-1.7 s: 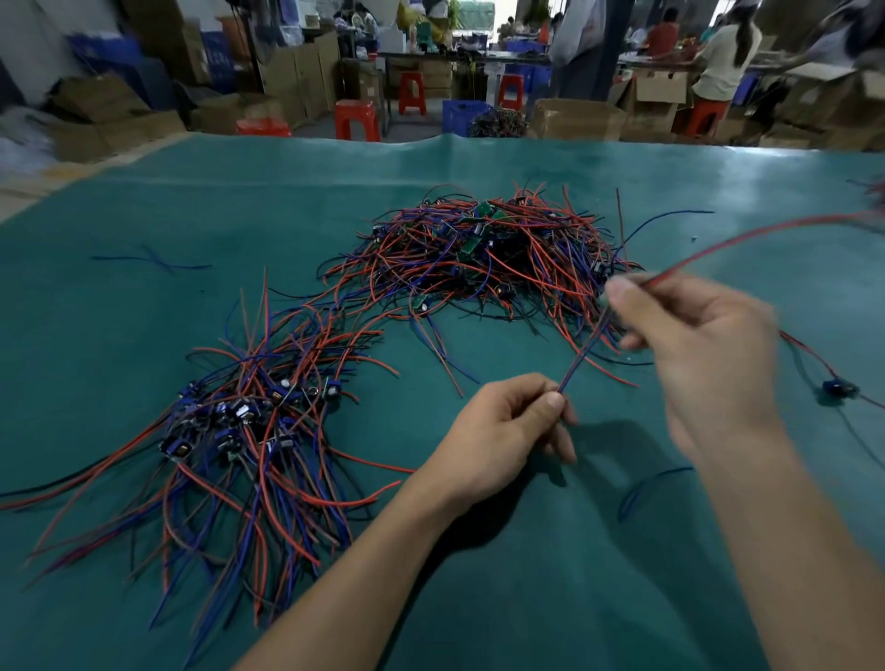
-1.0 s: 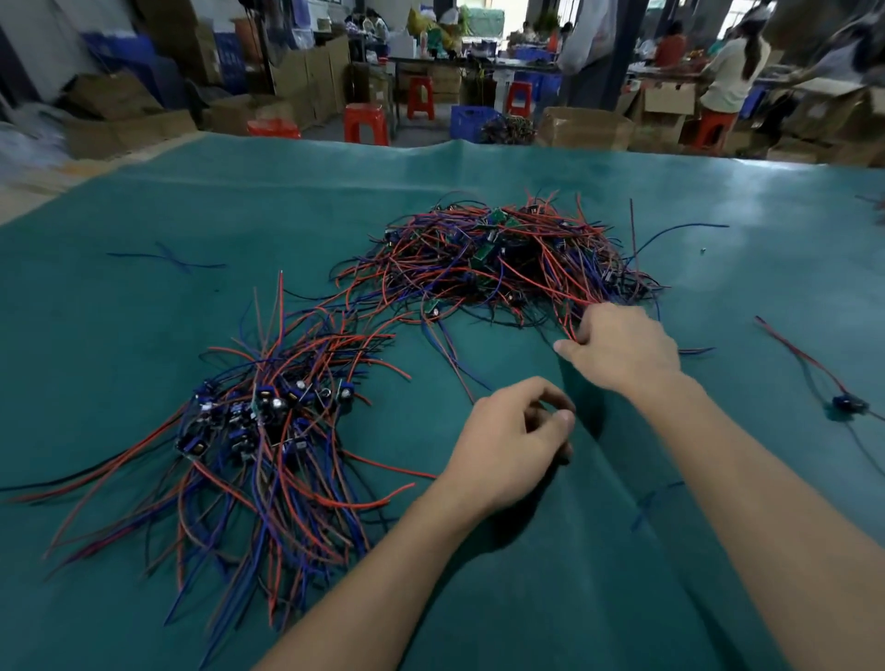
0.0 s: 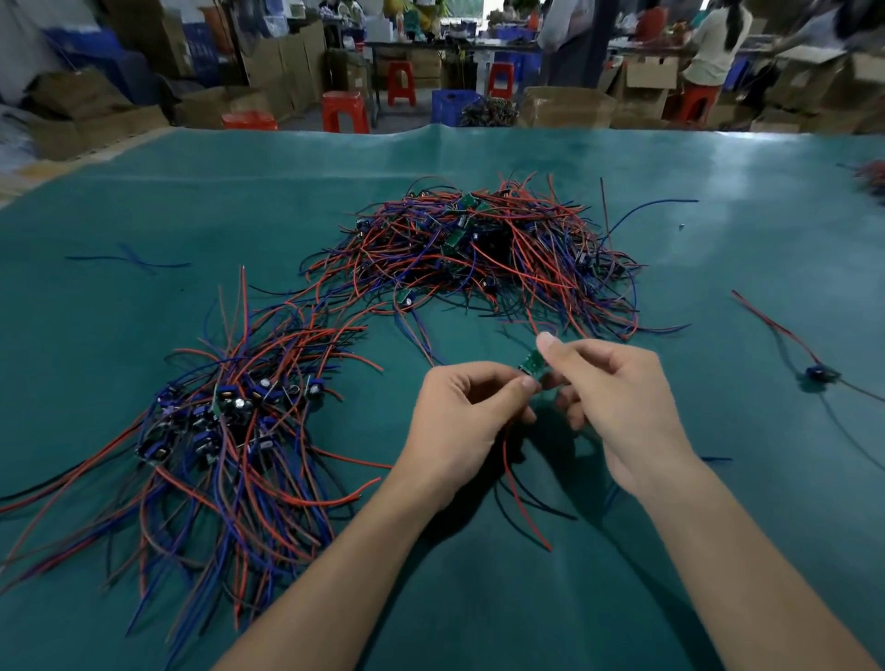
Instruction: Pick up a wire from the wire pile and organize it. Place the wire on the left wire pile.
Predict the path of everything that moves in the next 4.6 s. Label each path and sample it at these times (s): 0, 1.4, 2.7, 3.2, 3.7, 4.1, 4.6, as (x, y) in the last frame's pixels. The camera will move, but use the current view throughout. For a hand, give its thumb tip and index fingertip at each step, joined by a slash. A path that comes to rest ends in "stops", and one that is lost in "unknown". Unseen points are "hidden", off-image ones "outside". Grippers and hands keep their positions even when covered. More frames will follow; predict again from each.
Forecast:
small circuit board with red and blue wires: (534, 365) (546, 378) (575, 281) hidden hidden hidden hidden
small circuit board with red and blue wires: hidden hidden hidden hidden hidden (575, 297) (522, 352)
left hand: (528, 380)/(535, 401) (536, 392)/(543, 413) (540, 384)/(553, 399) (532, 386)/(540, 398) (516, 384)/(530, 384) (511, 388)/(526, 384) (514, 365)/(523, 397)
right hand: (538, 336)/(538, 366) (553, 353)/(543, 356) (553, 287)/(559, 282) (357, 259)/(397, 283) (533, 321)/(544, 325) (551, 346)/(565, 348) (504, 411)/(511, 423)

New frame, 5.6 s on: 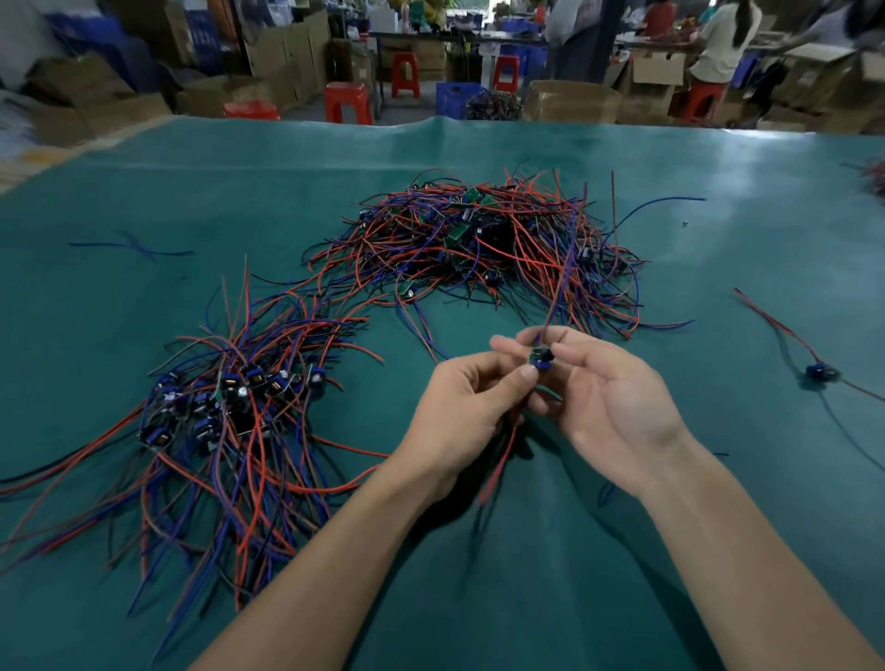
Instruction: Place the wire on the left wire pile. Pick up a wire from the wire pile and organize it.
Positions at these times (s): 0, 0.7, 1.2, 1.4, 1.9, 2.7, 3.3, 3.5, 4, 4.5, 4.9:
small circuit board with red and blue wires: (541, 358) (551, 374) (602, 237) (380, 192) hidden hidden hidden hidden hidden hidden hidden
small circuit board with red and blue wires: hidden hidden hidden hidden (590, 259) (490, 336) (535, 360) (537, 357) (546, 357) (585, 313) (361, 183)
left hand: (531, 372)/(542, 388) (534, 383)/(535, 399) (537, 376)/(544, 394) (524, 376)/(533, 392) (513, 384)/(530, 383) (489, 349)/(512, 369) (534, 377)/(539, 389) (531, 373)/(539, 384) (535, 381)/(535, 379) (544, 385)/(542, 385) (553, 398)/(555, 391)
right hand: (550, 350)/(524, 341) (675, 307)/(657, 317) (609, 201)/(603, 217) (364, 136)/(369, 190) (535, 301)/(545, 305) (506, 472)/(519, 481) (539, 348)/(530, 342) (541, 345)/(526, 341) (668, 307)/(652, 312) (590, 294)/(589, 296) (349, 131)/(367, 198)

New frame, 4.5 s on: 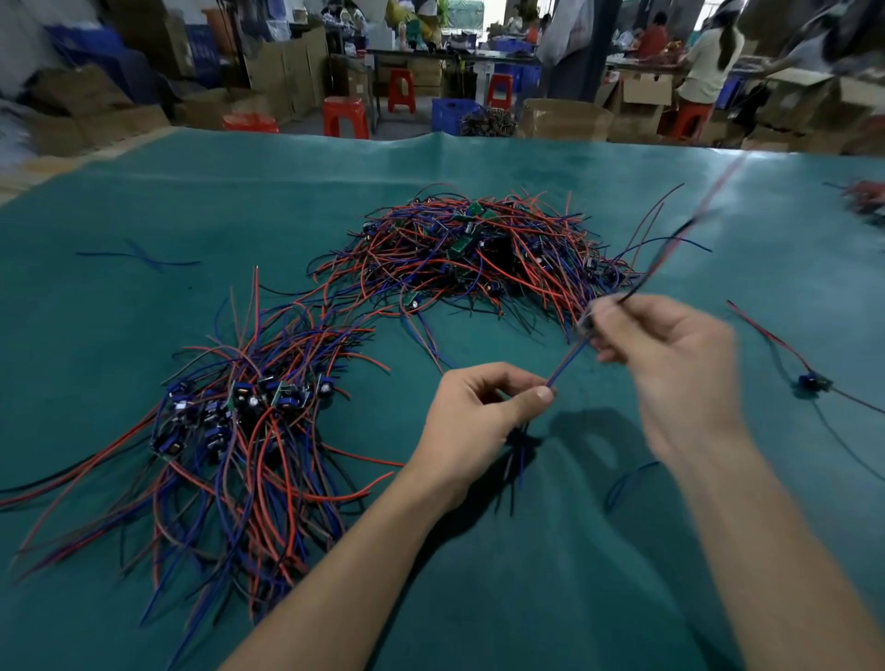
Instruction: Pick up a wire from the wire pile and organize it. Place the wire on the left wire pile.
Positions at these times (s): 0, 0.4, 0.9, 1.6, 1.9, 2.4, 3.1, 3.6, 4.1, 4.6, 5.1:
small circuit board with red and blue wires: (589, 325) (380, 200) hidden hidden hidden hidden hidden hidden hidden hidden hidden
small circuit board with red and blue wires: hidden hidden (541, 266) (483, 321) (486, 332) (547, 382) (544, 387) (570, 392) (543, 376) (383, 205) hidden
left hand: (549, 395)/(547, 395) (558, 407)/(560, 400) (542, 405)/(552, 392) (489, 341)/(509, 365) (490, 347)/(523, 368) (542, 406)/(545, 406) (532, 395)/(535, 405) (549, 402)/(550, 412) (535, 389)/(541, 404) (542, 413)/(547, 428) (539, 409)/(545, 419)
right hand: (593, 307)/(593, 309) (371, 152)/(384, 214) (529, 280)/(546, 273) (522, 445)/(534, 460) (517, 444)/(539, 468) (547, 363)/(547, 380) (540, 362)/(542, 370) (637, 323)/(632, 334) (534, 356)/(539, 360) (363, 155)/(397, 232) (542, 295)/(550, 284)

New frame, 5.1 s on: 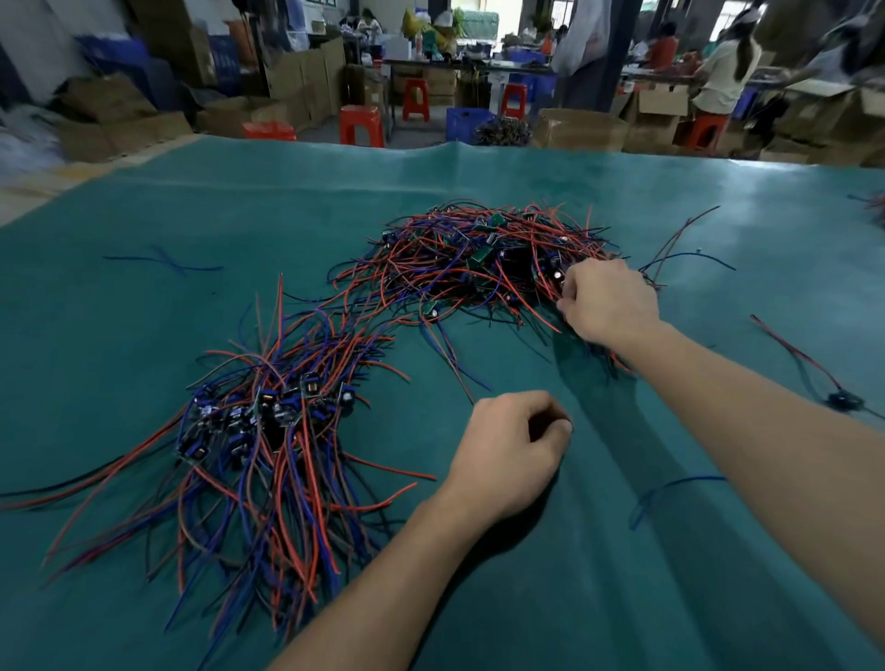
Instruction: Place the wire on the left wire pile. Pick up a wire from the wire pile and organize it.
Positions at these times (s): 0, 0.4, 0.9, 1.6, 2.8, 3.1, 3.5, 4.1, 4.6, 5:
small circuit board with red and blue wires: (560, 279) (554, 298) (546, 376) (599, 417) hidden hidden hidden hidden hidden hidden
small circuit board with red and blue wires: hidden hidden hidden hidden hidden (597, 303) (539, 360) (538, 362) (550, 376) (565, 381)
left hand: (561, 423)/(567, 433) (529, 378)/(544, 389) (545, 383)/(561, 408) (592, 418)/(591, 462) (560, 407)/(576, 419) (536, 393)/(558, 400) (522, 364)/(543, 393) (532, 378)/(546, 391) (533, 384)/(553, 406) (561, 388)/(568, 421)
right hand: (562, 306)/(570, 296) (572, 336)/(580, 353) (569, 376)/(578, 410) (697, 344)/(708, 349) (515, 272)/(517, 270) (577, 309)/(583, 336) (545, 464)/(556, 471) (540, 398)/(546, 413) (563, 360)/(550, 365) (601, 345)/(604, 359)

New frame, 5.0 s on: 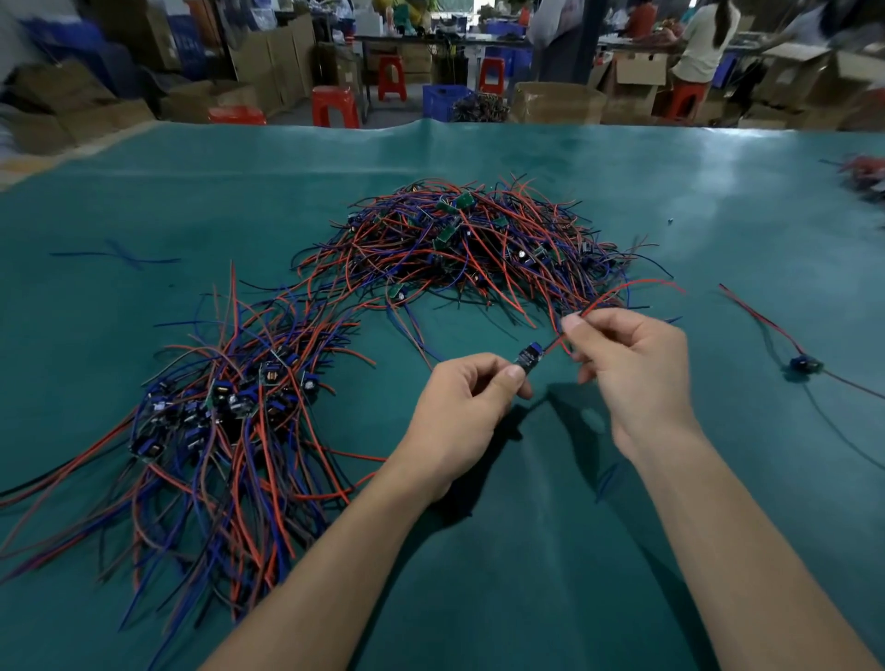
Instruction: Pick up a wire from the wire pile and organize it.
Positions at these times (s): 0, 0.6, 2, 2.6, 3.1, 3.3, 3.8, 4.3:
small circuit board with red and blue wires: (530, 357) (516, 343) hidden hidden hidden hidden hidden hidden
small circuit board with red and blue wires: hidden hidden (582, 297) (514, 357) (518, 390) (525, 382) (526, 360) (544, 374)
left hand: (523, 364)/(532, 397) (498, 365)/(516, 387) (509, 378)/(518, 386) (516, 368)/(520, 380) (490, 384)/(505, 364) (475, 392)/(498, 370) (512, 367)/(534, 379) (528, 384)/(541, 410)
right hand: (566, 319)/(568, 333) (501, 345)/(521, 378) (559, 320)/(583, 328) (499, 439)/(521, 446) (508, 372)/(535, 367) (511, 380)/(526, 380) (530, 374)/(536, 351) (542, 352)/(559, 337)

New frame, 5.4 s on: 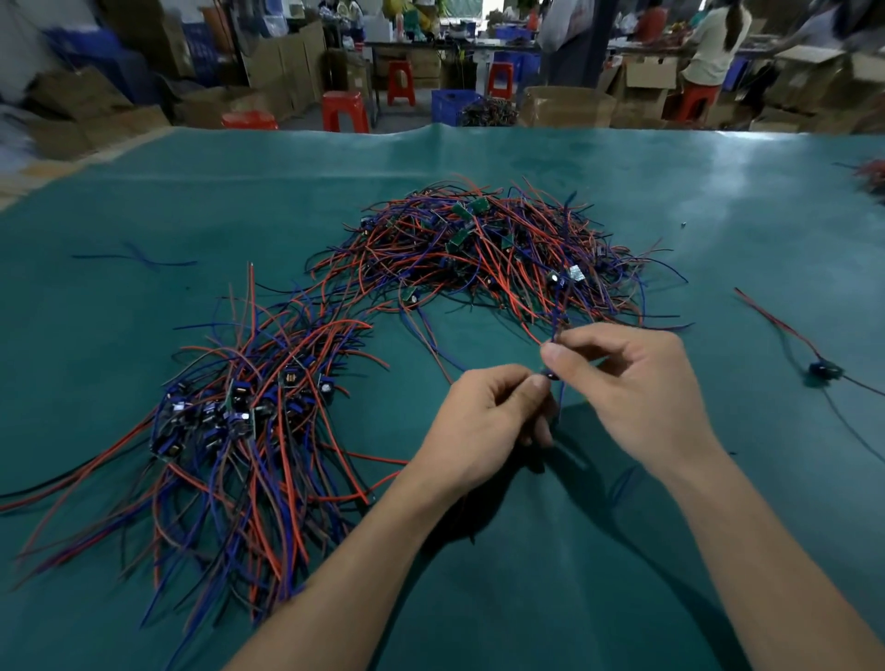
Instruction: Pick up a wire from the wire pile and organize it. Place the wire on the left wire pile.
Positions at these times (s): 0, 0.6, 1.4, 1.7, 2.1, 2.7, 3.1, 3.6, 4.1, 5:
small circuit board with red and blue wires: (552, 365) (365, 193) hidden hidden hidden hidden hidden hidden hidden hidden
small circuit board with red and blue wires: hidden hidden (528, 284) (516, 295) (522, 360) (530, 362) (547, 369) (539, 374) (534, 381) (543, 376)
left hand: (542, 377)/(551, 417) (556, 400)/(556, 432) (536, 388)/(547, 399) (514, 357)/(531, 375) (516, 376)/(518, 374) (512, 371)/(523, 375) (535, 377)/(545, 392) (522, 371)/(535, 380) (521, 349)/(543, 402) (533, 385)/(547, 390)
right hand: (546, 348)/(546, 352) (334, 121)/(371, 179) (529, 293)/(537, 306) (560, 350)/(578, 367) (518, 455)/(529, 458) (555, 332)/(548, 335) (547, 352)/(544, 344) (575, 358)/(545, 353) (536, 378)/(542, 370) (541, 365)/(541, 359)

